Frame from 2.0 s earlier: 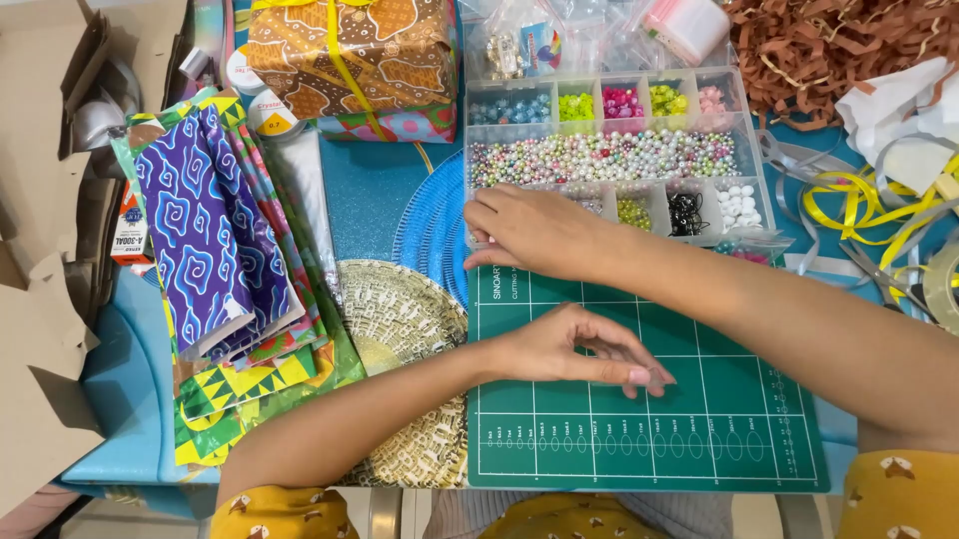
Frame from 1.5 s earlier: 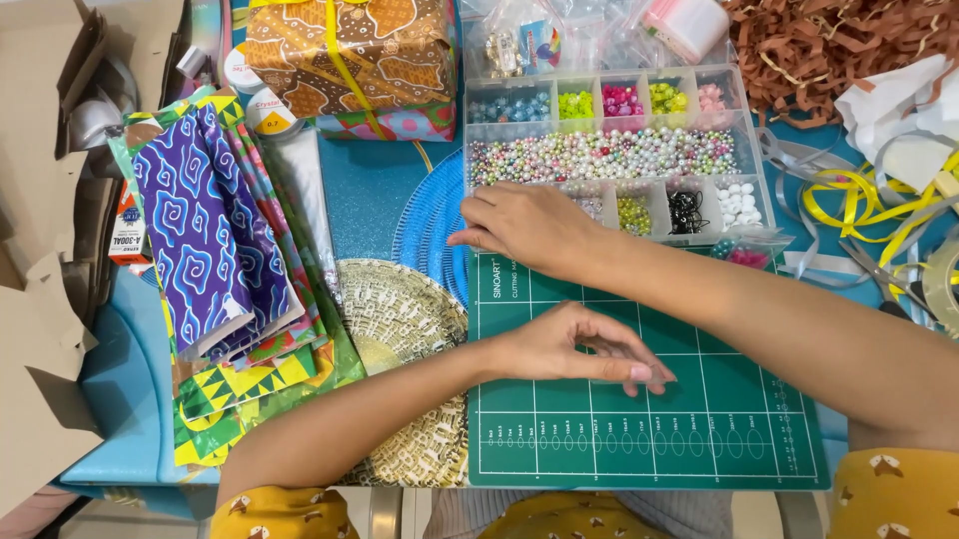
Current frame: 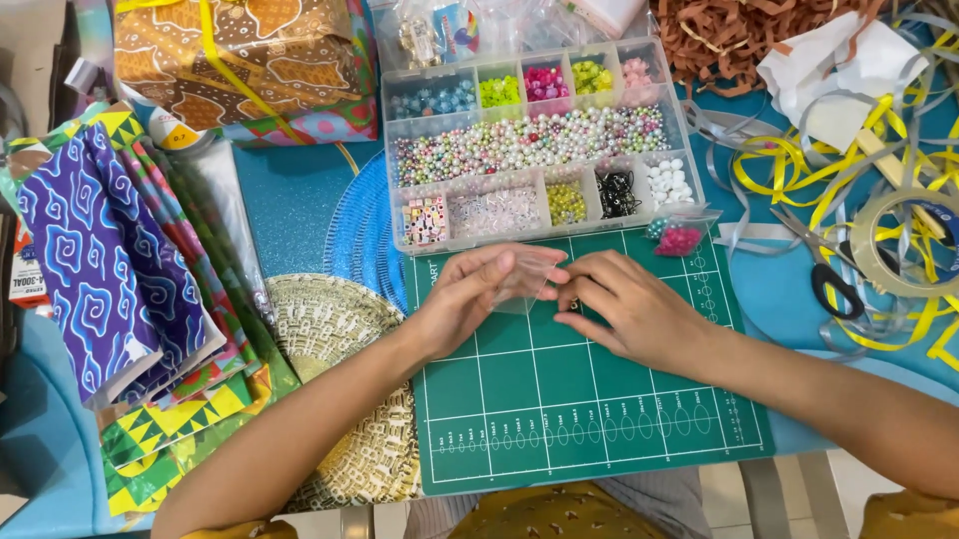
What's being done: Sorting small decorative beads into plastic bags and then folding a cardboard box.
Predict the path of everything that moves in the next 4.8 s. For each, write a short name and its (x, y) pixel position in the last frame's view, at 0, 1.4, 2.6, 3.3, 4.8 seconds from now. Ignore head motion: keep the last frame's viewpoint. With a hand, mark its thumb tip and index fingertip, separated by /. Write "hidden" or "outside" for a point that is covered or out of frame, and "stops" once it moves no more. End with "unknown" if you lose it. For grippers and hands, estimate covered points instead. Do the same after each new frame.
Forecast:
small clear zip bag: (523, 280) (534, 283) (565, 311) (532, 283) (548, 290)
left hand: (512, 251)/(561, 250) (532, 263)/(569, 260) (576, 318)/(597, 299) (533, 259)/(573, 257) (543, 278)/(574, 264)
right hand: (561, 317)/(565, 301) (590, 292)/(575, 257) (603, 310)/(599, 300) (575, 323)/(569, 260) (567, 269)/(570, 238)

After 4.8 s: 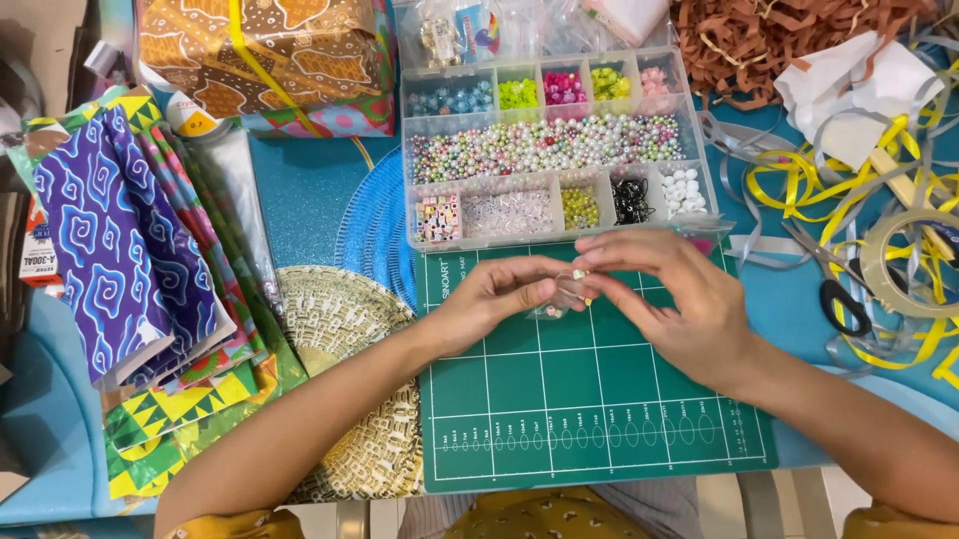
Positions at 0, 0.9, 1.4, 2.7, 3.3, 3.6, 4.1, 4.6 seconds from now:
small clear zip bag: (562, 296) (565, 302) (561, 303) (565, 307) (563, 307) (562, 306) (563, 305) (576, 335)
left hand: (558, 284)/(588, 271) (562, 295)/(592, 278) (559, 292)/(590, 276) (568, 301)/(599, 292) (562, 301)/(596, 287) (563, 299)/(594, 286) (563, 304)/(594, 293) (577, 346)/(602, 331)
right hand: (583, 276)/(590, 245) (594, 279)/(587, 268) (599, 284)/(585, 266) (615, 301)/(635, 257) (605, 302)/(601, 282) (601, 299)/(607, 281) (602, 302)/(599, 280) (507, 248)/(488, 222)

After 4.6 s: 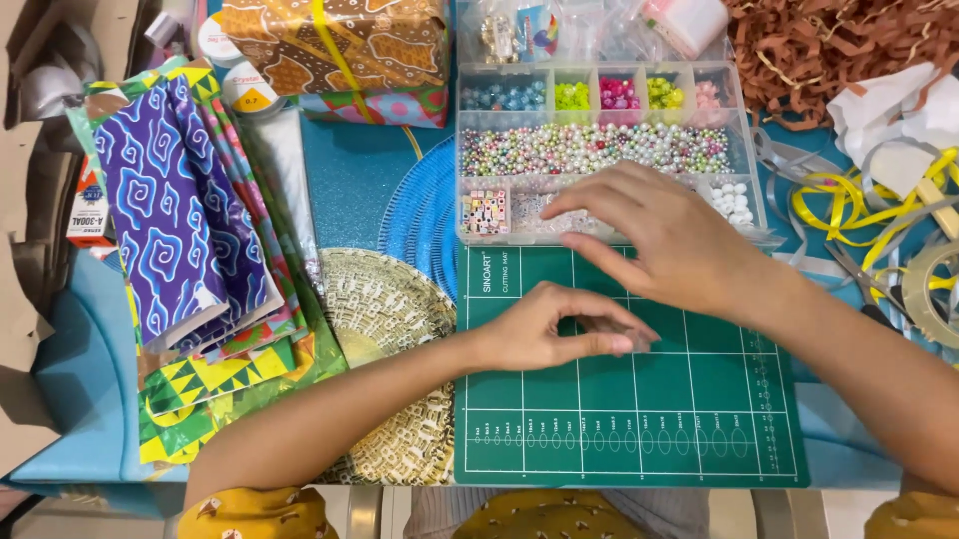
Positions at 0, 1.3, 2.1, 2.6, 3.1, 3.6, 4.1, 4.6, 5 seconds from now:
small clear zip bag: (626, 337) (623, 337) (625, 335) (625, 336) (626, 340) (647, 423) (586, 283) (600, 285) (596, 286)
pinch of cube letter beads: hidden hidden (496, 225) hidden hidden hidden (640, 284) stops
left hand: (629, 348)/(652, 335) (627, 347)/(646, 335) (628, 343)/(647, 334) (626, 340)/(647, 333) (633, 347)/(652, 333) (656, 442)/(680, 428) (584, 252)/(626, 260) (597, 259)/(636, 263) (596, 259)/(634, 266)
right hand: (569, 244)/(549, 218) (506, 250)/(492, 225) (492, 254)/(495, 233) (492, 228)/(502, 227) (625, 293)/(624, 290) (527, 299)/(531, 298) (643, 278)/(628, 267) (639, 316)/(641, 260) (646, 297)/(636, 267)

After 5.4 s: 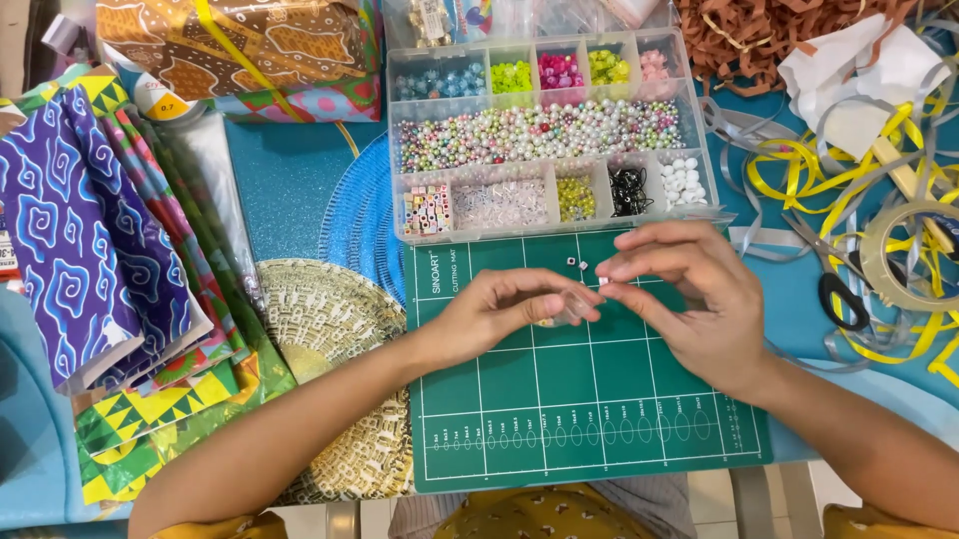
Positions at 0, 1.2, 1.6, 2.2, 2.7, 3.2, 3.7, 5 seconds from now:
small clear zip bag: (565, 310) (533, 288) (530, 281) (538, 288) (565, 306) (563, 306) (566, 305) (571, 344)
left hand: (566, 302)/(597, 294) (530, 255)/(578, 262) (523, 249)/(571, 254) (537, 260)/(580, 263) (565, 301)/(592, 283) (565, 302)/(593, 288) (565, 298)/(595, 288) (574, 352)/(597, 334)
right hand: (605, 289)/(614, 267) (596, 278)/(585, 260) (582, 296)/(575, 294) (602, 277)/(600, 268) (591, 301)/(588, 290) (595, 295)/(593, 281) (598, 292)/(589, 275) (455, 242)/(439, 223)

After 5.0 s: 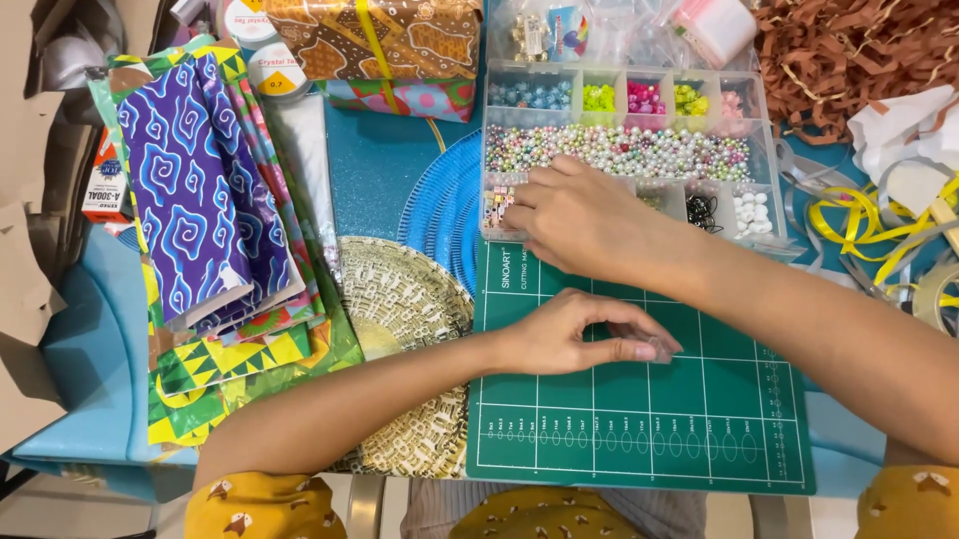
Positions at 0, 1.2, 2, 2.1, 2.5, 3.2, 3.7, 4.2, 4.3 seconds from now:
small clear zip bag: (653, 347) (657, 343) (639, 305) (640, 306) (643, 307) (644, 305) stops
pinch of cube letter beads: hidden (524, 223) (671, 285) (672, 286) (673, 286) (674, 285) (675, 284) hidden hidden
left hand: (658, 355)/(680, 342) (660, 349)/(683, 339) (640, 289)/(668, 289) (642, 289)/(669, 289) (639, 292)/(665, 285) (643, 292)/(667, 288) (645, 292)/(671, 286) (642, 271)/(672, 271) (640, 270)/(673, 278)
right hand: (531, 243)/(520, 223) (521, 250)/(523, 230) (668, 286)/(655, 277) (673, 287)/(660, 274) (678, 293)/(660, 280) (667, 289)/(652, 265) (676, 286)/(643, 261) (652, 305)/(651, 277) (655, 297)/(666, 269)

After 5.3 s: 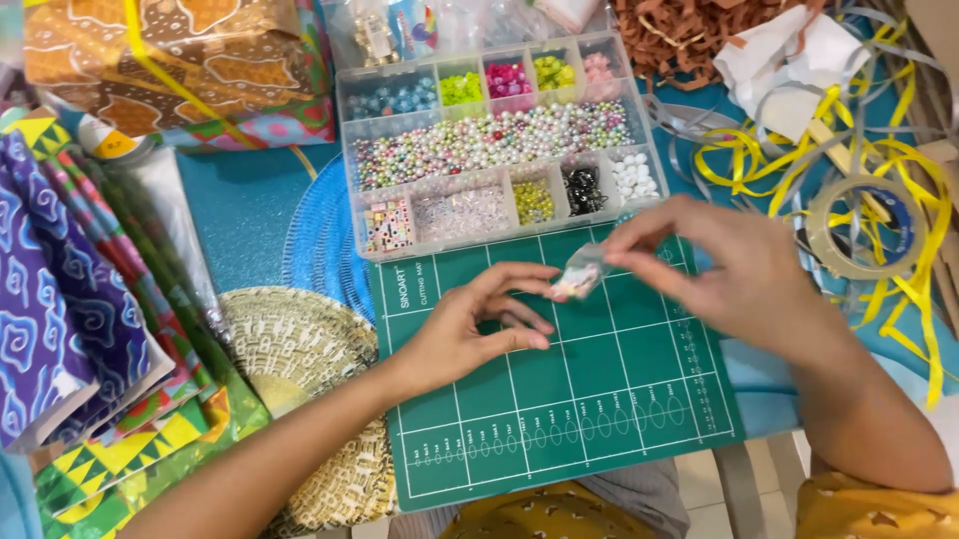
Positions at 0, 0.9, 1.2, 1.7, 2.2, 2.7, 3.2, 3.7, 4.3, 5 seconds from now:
small clear zip bag: (580, 274) (648, 240) (642, 248) (652, 238) stops
small clear zip bag: hidden hidden hidden hidden hidden (495, 24) (538, 310) (527, 328) (524, 342) (525, 338)
left hand: (544, 344)/(555, 274) (539, 314)/(557, 297) (472, 252)/(509, 257) (386, 39)/(404, 35) (418, 25)/(430, 12) (503, 16)/(488, 14) (525, 308)/(518, 299) (551, 341)/(531, 309) (542, 326)/(534, 330) (545, 330)/(553, 317)
right hand: (614, 265)/(611, 247) (675, 240)/(694, 214) (666, 243)/(679, 223) (582, 308)/(584, 303) (562, 326)/(568, 323) (575, 312)/(581, 310) (562, 327)/(559, 243) (564, 327)/(556, 286) (552, 334)/(543, 316) (546, 325)/(540, 321)

